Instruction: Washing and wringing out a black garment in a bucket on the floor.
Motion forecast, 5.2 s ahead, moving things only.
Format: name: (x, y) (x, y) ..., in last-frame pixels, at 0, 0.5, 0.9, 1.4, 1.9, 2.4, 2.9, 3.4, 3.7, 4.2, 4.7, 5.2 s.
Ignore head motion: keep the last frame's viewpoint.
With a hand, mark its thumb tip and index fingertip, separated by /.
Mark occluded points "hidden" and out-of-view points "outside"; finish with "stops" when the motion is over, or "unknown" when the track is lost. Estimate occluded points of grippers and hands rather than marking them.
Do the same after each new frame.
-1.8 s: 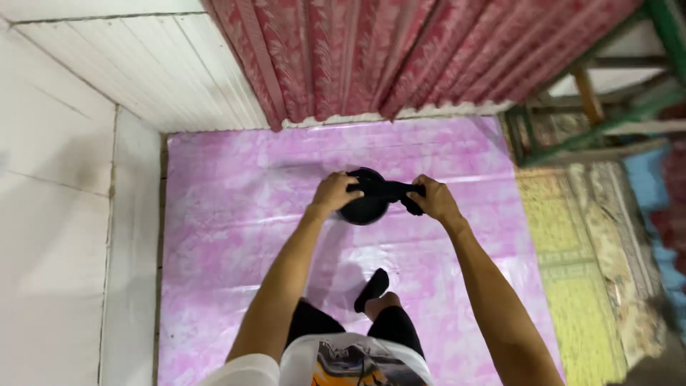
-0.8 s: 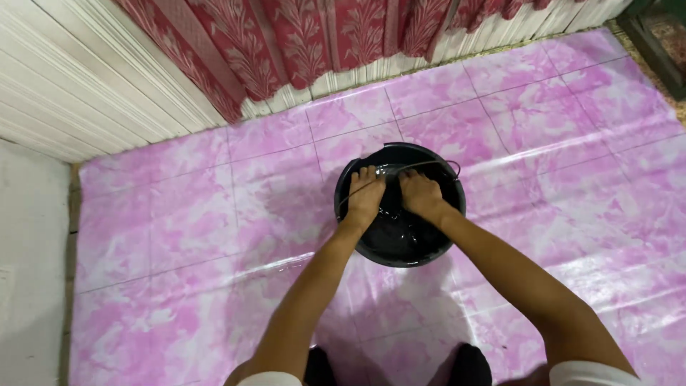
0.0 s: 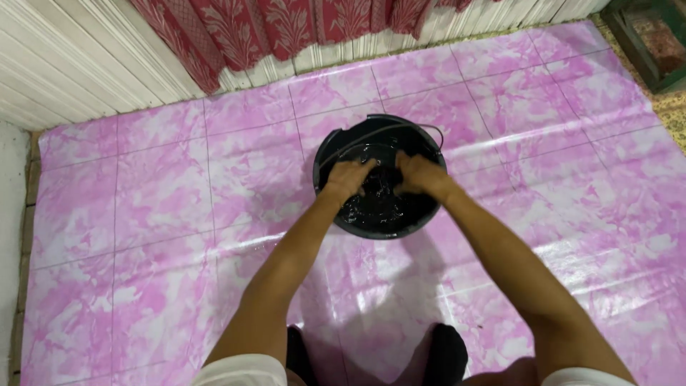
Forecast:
black garment: (383, 179) (379, 180) (374, 206) (376, 164) (379, 168) (375, 155) (385, 162) (385, 174) (380, 164) (393, 158) (380, 175) (392, 163)
left hand: (360, 194)/(371, 164) (359, 188)/(366, 165) (362, 225)/(366, 195) (375, 167)/(371, 157) (378, 156)/(374, 151) (370, 136)/(365, 133) (356, 164)/(376, 132) (367, 183)/(371, 167) (375, 179)/(372, 163) (372, 169)/(392, 140) (365, 182)/(366, 170) (374, 164)/(381, 145)
right hand: (396, 192)/(400, 164) (396, 179)/(387, 167) (393, 218)/(387, 206) (386, 164)/(380, 163) (363, 193)/(371, 159) (366, 187)/(368, 153) (385, 176)/(377, 171) (382, 196)/(398, 182) (393, 164)/(395, 160) (388, 176)/(389, 174) (375, 196)/(391, 180) (393, 174)/(391, 149)

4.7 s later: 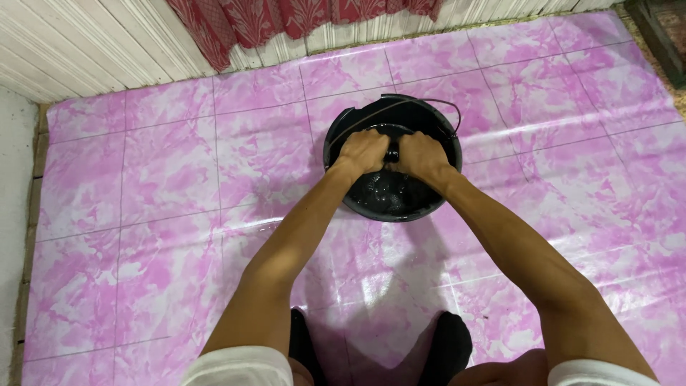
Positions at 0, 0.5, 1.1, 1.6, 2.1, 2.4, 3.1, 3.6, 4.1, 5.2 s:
black garment: (393, 151) (408, 138) (402, 156) (397, 137) (413, 145) (405, 159) (388, 138) (407, 145) (401, 166) (392, 143)
left hand: (378, 159)/(380, 147) (389, 139)/(397, 119) (387, 153)/(397, 138) (387, 154)/(390, 138) (395, 142)/(415, 122) (391, 148)/(402, 136) (383, 160)/(380, 147) (385, 143)/(398, 130) (386, 155)/(396, 143) (384, 160)/(380, 150)
right hand: (388, 172)/(405, 157) (407, 150)/(407, 123) (394, 184)/(419, 178) (407, 133)/(406, 127) (405, 169)/(413, 175) (392, 179)/(397, 186) (399, 138)/(395, 121) (400, 172)/(416, 173) (391, 194)/(397, 193) (401, 146)/(397, 126)

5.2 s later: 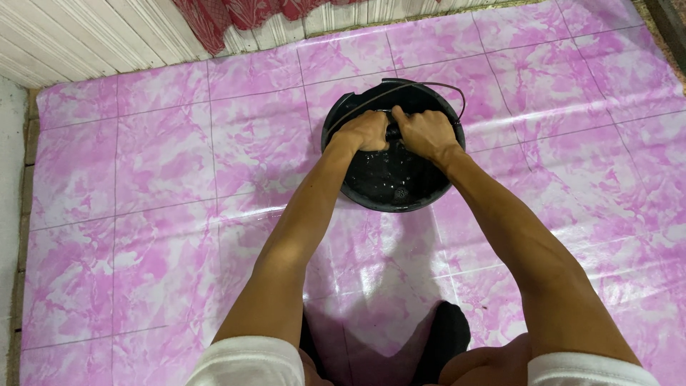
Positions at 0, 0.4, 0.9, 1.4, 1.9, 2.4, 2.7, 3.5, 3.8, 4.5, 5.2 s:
black garment: (392, 130) (403, 122) (414, 155) (398, 137) (401, 129) (400, 130) (402, 113) hidden hidden hidden hidden
left hand: (384, 148)/(381, 138) (386, 125)/(392, 104) (391, 155)/(416, 135) (379, 138)/(381, 135) (385, 142)/(388, 134) (386, 146)/(387, 138) (383, 121)/(391, 101) unknown
right hand: (402, 133)/(399, 112) (412, 133)/(414, 100) (411, 174)/(412, 175) (405, 151)/(400, 131) (414, 132)/(411, 112) (415, 132)/(412, 113) (411, 127)/(414, 107) unknown

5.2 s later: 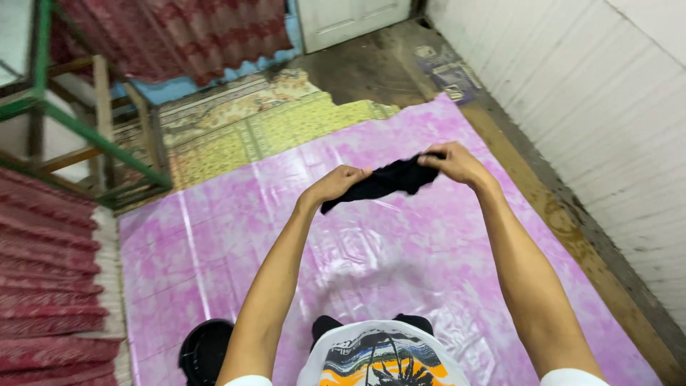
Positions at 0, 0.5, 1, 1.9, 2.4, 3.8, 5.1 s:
black garment: (386, 180) (530, 184) (574, 183) (526, 147) (534, 140) (514, 145) (490, 120)
left hand: (368, 173)/(364, 184) (513, 187)/(505, 173) (566, 177)/(565, 167) (539, 119)/(538, 121) (546, 130)/(549, 120) (551, 107)/(550, 106) (498, 50)/(488, 55)
right hand: (421, 161)/(422, 165) (537, 185)/(536, 166) (596, 154)/(593, 156) (569, 150)/(569, 153) (551, 143)/(562, 145) (524, 155)/(536, 158) (527, 153)/(519, 162)

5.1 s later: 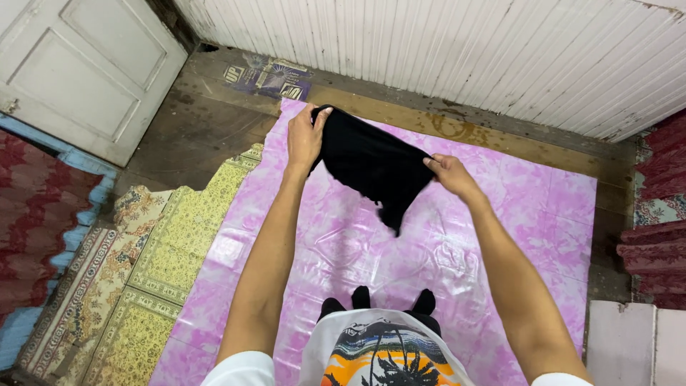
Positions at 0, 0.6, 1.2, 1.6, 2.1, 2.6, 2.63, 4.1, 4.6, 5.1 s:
black garment: (373, 164) (379, 182) (393, 175) (408, 174) (390, 197) (387, 182) (387, 178) (381, 187) (387, 175) (364, 186)
left hand: (327, 108)/(320, 114) (377, 150)/(375, 140) (331, 168)/(324, 157) (335, 140)/(326, 137) (329, 174)/(325, 168) (318, 140)/(316, 139) (318, 140)/(316, 140) (324, 156)/(318, 153) (396, 171)/(385, 134) (371, 164)/(389, 151)
right hand: (424, 161)/(423, 171) (388, 169)/(397, 163) (443, 132)/(444, 132) (480, 119)/(488, 113) (451, 188)/(453, 180) (468, 135)/(462, 137) (471, 135)/(465, 137) (469, 162)/(472, 162) (409, 137)/(392, 140) (400, 174)/(388, 145)

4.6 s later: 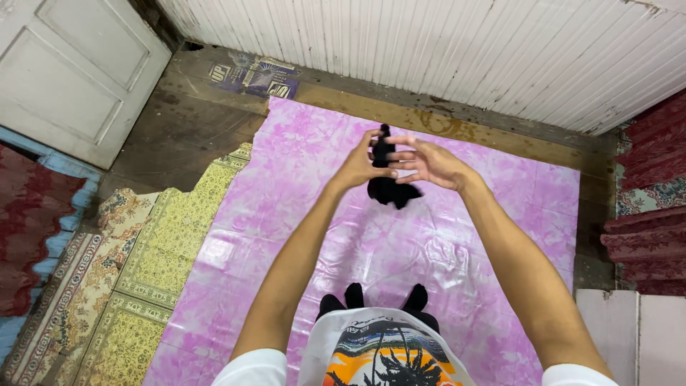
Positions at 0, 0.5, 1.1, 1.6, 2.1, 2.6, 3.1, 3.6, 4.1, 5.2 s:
black garment: (386, 175) (363, 187) (375, 156) (367, 180) (370, 205) (387, 154) (393, 145) (415, 143) (439, 116) (439, 100)
left hand: (396, 171)/(384, 133) (370, 164)/(388, 151) (295, 139)/(293, 135) (308, 156)/(307, 148) (312, 191)/(302, 165) (299, 154)/(277, 163) (293, 101)/(283, 90) (323, 126)/(310, 104) (323, 69)/(311, 57) (326, 57)/(321, 37)
right hand: (409, 136)/(391, 140) (400, 174)/(387, 145) (462, 120)/(464, 124) (467, 146)/(461, 132) (434, 163)/(435, 166) (479, 122)/(479, 119) (508, 104)/(511, 98) (541, 93)/(543, 91) (559, 77)/(563, 77) (571, 58)/(569, 48)

